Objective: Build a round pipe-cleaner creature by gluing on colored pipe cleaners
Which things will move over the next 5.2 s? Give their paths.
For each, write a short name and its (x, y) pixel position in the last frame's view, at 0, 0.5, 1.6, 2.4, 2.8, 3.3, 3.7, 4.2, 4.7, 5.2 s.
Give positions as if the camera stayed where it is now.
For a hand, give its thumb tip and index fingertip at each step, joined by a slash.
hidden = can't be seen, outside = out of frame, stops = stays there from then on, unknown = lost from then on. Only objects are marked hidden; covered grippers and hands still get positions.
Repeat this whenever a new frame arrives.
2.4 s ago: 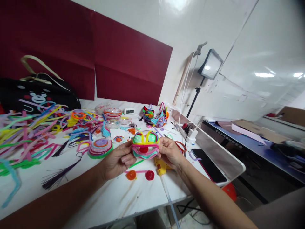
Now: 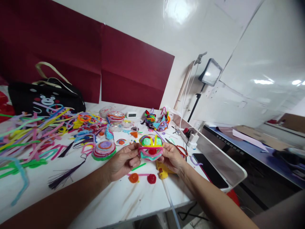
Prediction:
hot pink pipe cleaner: (152, 148) (152, 148) (152, 150) (151, 154) (151, 155) (150, 154) (149, 153) (149, 149) (147, 150) (146, 150)
left hand: (140, 152)/(140, 148) (141, 151)/(141, 148) (141, 152)/(141, 150) (141, 149)/(138, 154) (141, 149)/(138, 154) (141, 147)/(137, 153) (141, 147)/(136, 151) (139, 145)/(137, 147) stops
right hand: (161, 151)/(160, 152) (161, 150)/(160, 152) (162, 153)/(161, 154) (161, 155)/(159, 155) (161, 154)/(159, 154) (160, 155)/(159, 155) (159, 153)/(158, 152) (163, 151)/(162, 149) (155, 155)/(154, 153) (153, 155)/(149, 155)

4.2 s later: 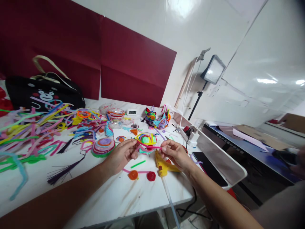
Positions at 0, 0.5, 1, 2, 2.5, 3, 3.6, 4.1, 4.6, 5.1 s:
right hand: (162, 149)/(162, 147) (154, 153)/(153, 151) (152, 153)/(148, 152) (151, 150)/(153, 153) (151, 148)/(153, 151) (151, 147)/(153, 151) (154, 146)/(157, 150) (156, 145)/(157, 149) (156, 143)/(158, 148) (154, 145)/(158, 149)

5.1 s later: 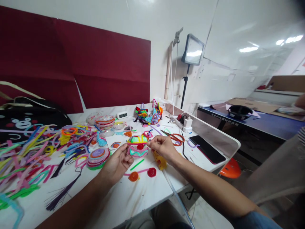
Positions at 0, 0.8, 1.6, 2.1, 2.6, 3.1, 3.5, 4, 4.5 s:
round multicolored pipe-cleaner creature: (138, 146) (135, 145) (134, 146) (134, 148) (132, 149) (132, 150) (136, 149) (140, 150) (142, 150)
hot pink pipe cleaner: (138, 144) (135, 146) (135, 147) (134, 150) (131, 151) (132, 153) (136, 151) (140, 149) (142, 149)
left hand: (127, 145)/(127, 147) (123, 145)/(121, 149) (121, 146)/(119, 152) (122, 147)/(120, 150) (121, 147)/(123, 147) (122, 147)/(126, 146) (124, 147)/(122, 153) (129, 147)/(129, 150) (131, 149)/(131, 151)
right hand: (145, 144)/(151, 147) (145, 147)/(150, 148) (145, 148)/(150, 150) (146, 149)/(151, 150) (147, 150)/(150, 148) (148, 151)/(152, 142) (150, 148)/(153, 140) (152, 147)/(157, 139) (154, 146)/(157, 139)

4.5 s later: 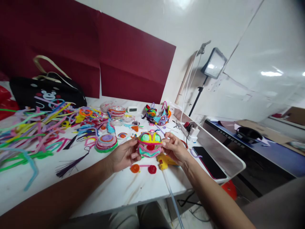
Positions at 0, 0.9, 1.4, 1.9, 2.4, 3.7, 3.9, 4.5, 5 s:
round multicolored pipe-cleaner creature: (150, 144) (151, 146) (152, 146) (151, 145) (150, 144) (145, 138) (145, 136) (144, 137) (143, 137)
yellow hot glue gun: (164, 162) (164, 162) (164, 162) (164, 162) (164, 162) (164, 162) (164, 162) (162, 159) (169, 156)
right hand: (163, 144)/(166, 139) (163, 145)/(167, 140) (164, 145)/(167, 139) (164, 146)/(168, 139) (162, 145)/(165, 139) (168, 152)/(168, 151) (175, 163)/(171, 161) (170, 163)/(164, 155) (175, 164)/(168, 153)

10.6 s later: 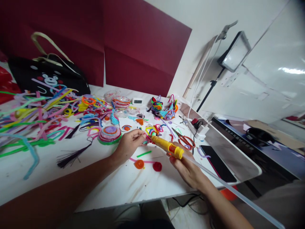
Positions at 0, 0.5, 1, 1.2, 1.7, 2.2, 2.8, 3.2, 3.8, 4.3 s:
round multicolored pipe-cleaner creature: (150, 132) (150, 132) (150, 131) (150, 131) (150, 132) (149, 133) (141, 125) (144, 127) (146, 131) (147, 131)
hot pink pipe cleaner: (150, 140) (150, 140) (151, 141) (151, 141) (151, 139) (152, 138) (149, 129) (152, 134) (149, 134) (148, 136)
yellow hot glue gun: (167, 146) (169, 147) (166, 144) (167, 146) (169, 148) (174, 148) (168, 154) (185, 157) stops
left hand: (147, 135)/(146, 137) (147, 135)/(146, 137) (148, 136)/(147, 137) (148, 135)/(147, 137) (149, 135)/(146, 136) (147, 133)/(145, 135) (139, 125)/(136, 127) (142, 128)/(140, 130) (144, 130)/(142, 132) (145, 130)/(143, 133)
right hand: (173, 157)/(165, 150) (174, 157)/(166, 151) (172, 156)/(165, 151) (174, 157)/(166, 151) (174, 159)/(168, 156) (177, 158)/(170, 155) (175, 160)/(167, 150) (170, 149)/(162, 142) (153, 138)/(151, 140) (153, 141)/(153, 148)

